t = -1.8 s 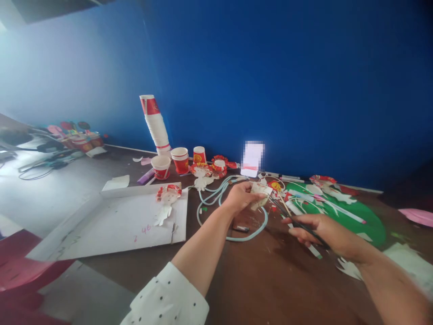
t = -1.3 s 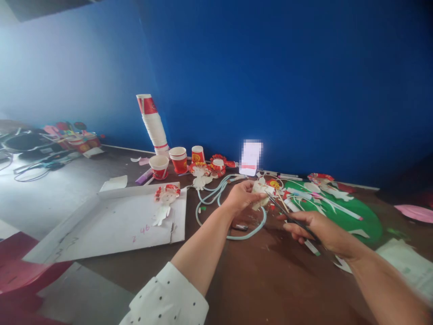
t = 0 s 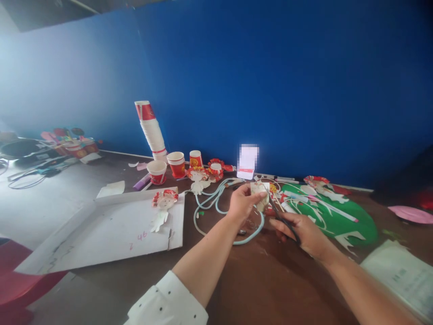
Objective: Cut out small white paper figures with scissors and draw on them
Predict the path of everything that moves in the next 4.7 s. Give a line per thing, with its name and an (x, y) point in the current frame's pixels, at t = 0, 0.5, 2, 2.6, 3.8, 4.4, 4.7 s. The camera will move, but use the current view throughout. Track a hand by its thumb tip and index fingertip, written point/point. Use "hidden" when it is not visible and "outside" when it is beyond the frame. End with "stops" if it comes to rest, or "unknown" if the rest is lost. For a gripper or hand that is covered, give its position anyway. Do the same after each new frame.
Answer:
black-handled scissors: (279, 217) (276, 215) (270, 218) (269, 219) (268, 219) (282, 209) (280, 215)
left hand: (268, 192)/(262, 188) (267, 190)/(262, 187) (268, 192)/(266, 195) (266, 192)/(266, 197) (266, 191)/(264, 197) (262, 190)/(258, 189) (264, 195)/(261, 193)
right hand: (271, 221)/(264, 214) (266, 218)/(261, 214) (259, 220)/(257, 215) (258, 221)/(257, 213) (258, 221)/(257, 217) (273, 211)/(272, 212) (274, 220)/(269, 220)

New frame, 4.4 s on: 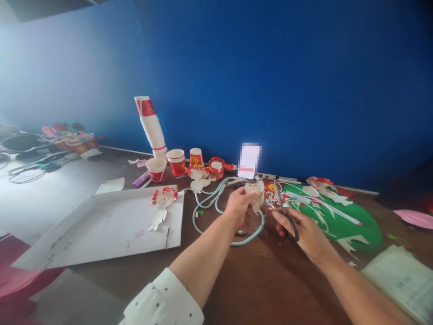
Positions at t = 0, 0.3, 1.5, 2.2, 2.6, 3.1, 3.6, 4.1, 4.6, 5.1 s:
black-handled scissors: (283, 210) (281, 216) (284, 222) (285, 225) (285, 224) (286, 227) (283, 224) stops
white paper figure: (256, 194) (257, 198) (260, 208) stops
left hand: (263, 191)/(259, 189) (265, 196)/(262, 194) (271, 211)/(266, 204) (269, 212)/(264, 203) stops
right hand: (274, 213)/(272, 213) (274, 222)/(270, 222) (275, 231)/(270, 229) (276, 231)/(272, 229) (277, 234)/(274, 231) stops

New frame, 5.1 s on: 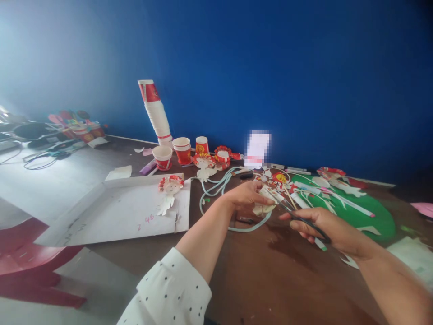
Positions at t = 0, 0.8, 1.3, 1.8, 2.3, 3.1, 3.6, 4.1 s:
left hand: (278, 204)/(275, 194) (276, 209)/(274, 200) (278, 209)/(277, 201) (279, 209)/(279, 202) (280, 204)/(277, 196) (279, 201)/(266, 200) (279, 200)/(270, 199) (278, 199)/(271, 197)

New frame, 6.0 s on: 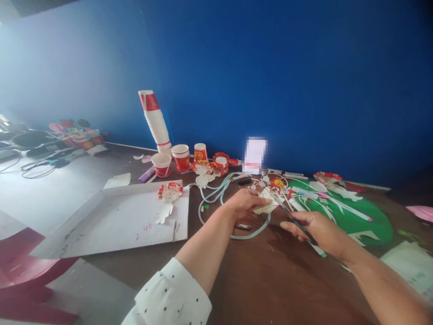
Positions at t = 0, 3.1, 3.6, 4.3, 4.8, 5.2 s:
white paper figure: (268, 200) (277, 203) (278, 201) stops
left hand: (274, 201)/(267, 201) (285, 199)/(275, 201) stops
right hand: (282, 226)/(288, 232) (280, 216)/(283, 228) (277, 213)/(284, 229) (277, 210)/(283, 227) (277, 210)/(280, 226) (274, 211)/(276, 225)

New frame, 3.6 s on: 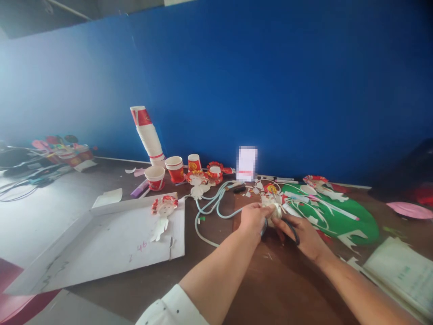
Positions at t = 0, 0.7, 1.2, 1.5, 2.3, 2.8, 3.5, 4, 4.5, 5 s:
black-handled scissors: (285, 221) (284, 221) (283, 221) (282, 222) (293, 213) (293, 213) (280, 221) (280, 222) (291, 211) (310, 207)
white paper figure: (272, 208) (272, 207) (272, 206) (272, 205) (276, 208) (277, 211) (267, 204) (268, 205) (272, 207) (266, 201)
right hand: (272, 220)/(280, 236) (272, 218)/(279, 234) (271, 217)/(276, 233) (269, 218)/(273, 232) (275, 212)/(279, 207) (277, 214)/(279, 204) (270, 222)/(267, 222) (272, 223)/(272, 230) (276, 212)/(278, 203) (297, 211)/(298, 203)

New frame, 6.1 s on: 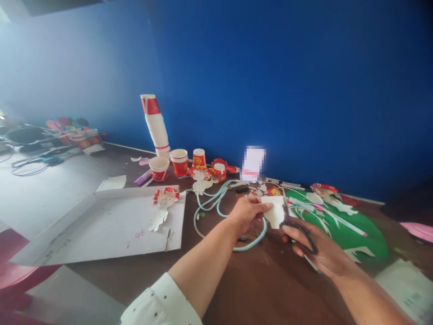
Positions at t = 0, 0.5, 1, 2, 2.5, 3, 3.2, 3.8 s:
black-handled scissors: (288, 221) (289, 224) (289, 229) (291, 228) (293, 232) stops
white paper figure: (274, 211) (275, 214) (276, 216) (279, 215) stops
right hand: (282, 227)/(275, 225) (282, 229)/(279, 234) (279, 235)/(275, 234) (278, 230)/(282, 239) (275, 227)/(281, 239) (275, 227)/(282, 241) stops

